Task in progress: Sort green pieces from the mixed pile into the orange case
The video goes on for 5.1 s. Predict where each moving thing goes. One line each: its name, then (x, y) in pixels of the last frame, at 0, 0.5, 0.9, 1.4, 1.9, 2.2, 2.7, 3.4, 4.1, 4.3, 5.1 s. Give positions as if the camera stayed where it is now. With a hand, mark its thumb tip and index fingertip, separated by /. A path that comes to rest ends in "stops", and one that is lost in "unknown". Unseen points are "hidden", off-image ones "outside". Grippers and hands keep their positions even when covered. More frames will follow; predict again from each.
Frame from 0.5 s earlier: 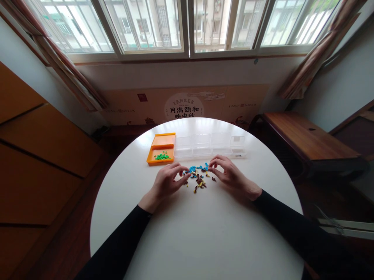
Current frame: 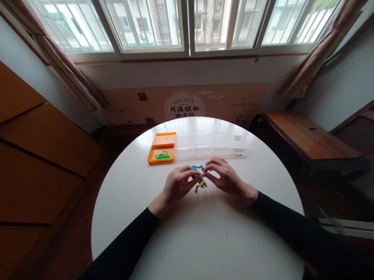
small blue piece: (202, 174) (201, 175) (207, 168) (219, 150) (214, 152) (203, 154) (193, 167) (182, 152) (183, 151) (185, 155) (185, 155)
left hand: (200, 177)/(200, 177) (198, 177)/(200, 176) (197, 175)/(199, 173) (192, 173)/(192, 173) (191, 172)/(191, 172) (190, 171)/(190, 172) (190, 169)/(190, 168) (179, 154)/(180, 154) (181, 151)/(181, 152) (180, 151)/(181, 152) (186, 168)/(187, 170)
right hand: (204, 174)/(204, 175) (205, 176)/(203, 176) (210, 167)/(209, 168) (221, 150)/(222, 152) (217, 152)/(217, 154) (205, 153)/(205, 155) (195, 166)/(196, 168) (208, 169)/(208, 170) (215, 165)/(214, 168) (215, 165)/(214, 169) (211, 170)/(208, 169)

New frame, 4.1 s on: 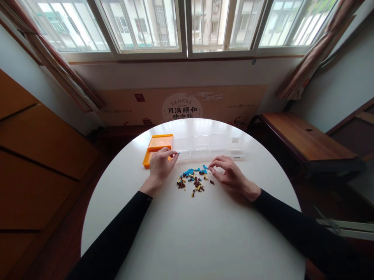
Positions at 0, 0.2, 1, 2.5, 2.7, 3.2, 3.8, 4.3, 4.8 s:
left hand: (177, 154)/(177, 155) (176, 154)/(176, 155) (182, 172)/(182, 174) (194, 176)/(192, 175) stops
right hand: (211, 169)/(211, 172) (211, 168)/(211, 172) (208, 173)/(205, 173) (198, 173)/(200, 174) (198, 173)/(199, 174) (197, 177)/(199, 178) stops

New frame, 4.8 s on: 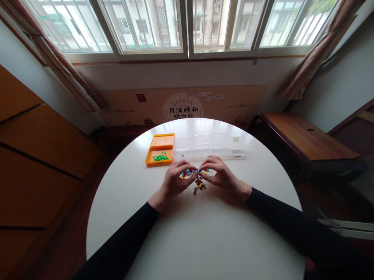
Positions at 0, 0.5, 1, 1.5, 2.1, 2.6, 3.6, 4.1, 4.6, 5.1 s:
small blue piece: (198, 171) (187, 159) (179, 154) (181, 156) (181, 156) (181, 156) (181, 156) (181, 156) hidden hidden
small blue piece: hidden hidden hidden hidden hidden hidden hidden (197, 171) (181, 154) (181, 156)
left hand: (197, 173)/(196, 171) (186, 161)/(185, 162) (176, 154)/(177, 155) (181, 160)/(182, 161) (186, 166)/(188, 167) (188, 168)/(190, 168) (192, 169)/(193, 168) (195, 173)/(196, 170) (180, 155)/(180, 154) (178, 156)/(177, 156)
right hand: (199, 174)/(200, 175) (202, 169)/(202, 171) (205, 166)/(204, 169) (209, 168)/(204, 167) (204, 169)/(203, 169) (203, 169)/(200, 169) (201, 167)/(201, 169) (200, 171)/(201, 172) (203, 169)/(202, 166) (210, 169)/(207, 167)

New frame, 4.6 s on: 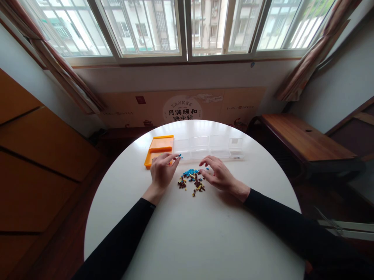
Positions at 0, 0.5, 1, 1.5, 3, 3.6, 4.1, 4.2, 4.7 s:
small blue piece: hidden hidden hidden (198, 172) (187, 160) (181, 158) hidden hidden hidden
left hand: (179, 158)/(179, 156) (177, 158)/(177, 158) (185, 164)/(184, 165) (196, 176)/(196, 172) (185, 163)/(184, 163) (179, 160)/(179, 159) (186, 167)/(187, 166) (187, 169)/(188, 167) (197, 176)/(196, 175)
right hand: (202, 171)/(201, 168) (209, 171)/(206, 169) (205, 171)/(204, 172) (201, 171)/(201, 173) (200, 173)/(199, 174) (206, 170)/(203, 170) (209, 168)/(209, 170) (208, 168)/(208, 169) (200, 173)/(201, 175)

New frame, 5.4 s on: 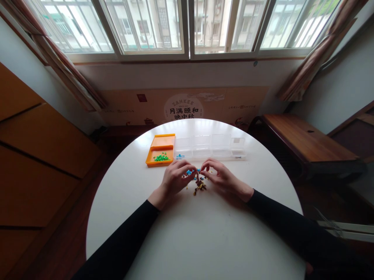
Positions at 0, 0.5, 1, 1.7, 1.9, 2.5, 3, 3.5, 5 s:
small blue piece: (198, 171) (186, 156) (181, 154) hidden hidden hidden hidden hidden hidden
small blue piece: hidden hidden hidden hidden hidden (198, 170) (199, 172) (199, 171) (184, 154)
left hand: (196, 171)/(195, 172) (184, 158)/(184, 159) (179, 154)/(180, 152) (188, 173)/(187, 173) (188, 172)/(187, 174) (196, 171)/(195, 172) (199, 174)/(198, 175) (199, 174)/(198, 173) (181, 156)/(182, 155)

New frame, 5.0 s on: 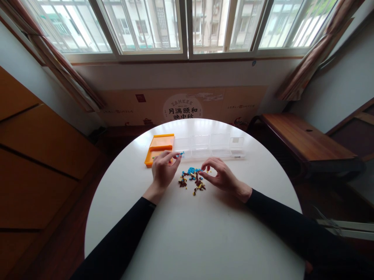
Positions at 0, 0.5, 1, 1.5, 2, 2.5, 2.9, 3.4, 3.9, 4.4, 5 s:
small blue piece: hidden hidden hidden hidden (197, 172) (199, 171) (199, 170) (198, 170) (181, 154) hidden hidden
left hand: (180, 156)/(180, 156) (178, 157)/(178, 156) (184, 173)/(185, 172) (189, 169)/(187, 172) (198, 171)/(197, 174) (198, 173)/(198, 173) (199, 174)/(198, 172) (195, 170)/(195, 169) (178, 154)/(179, 154) (185, 172)/(185, 174) (185, 175)/(185, 178)

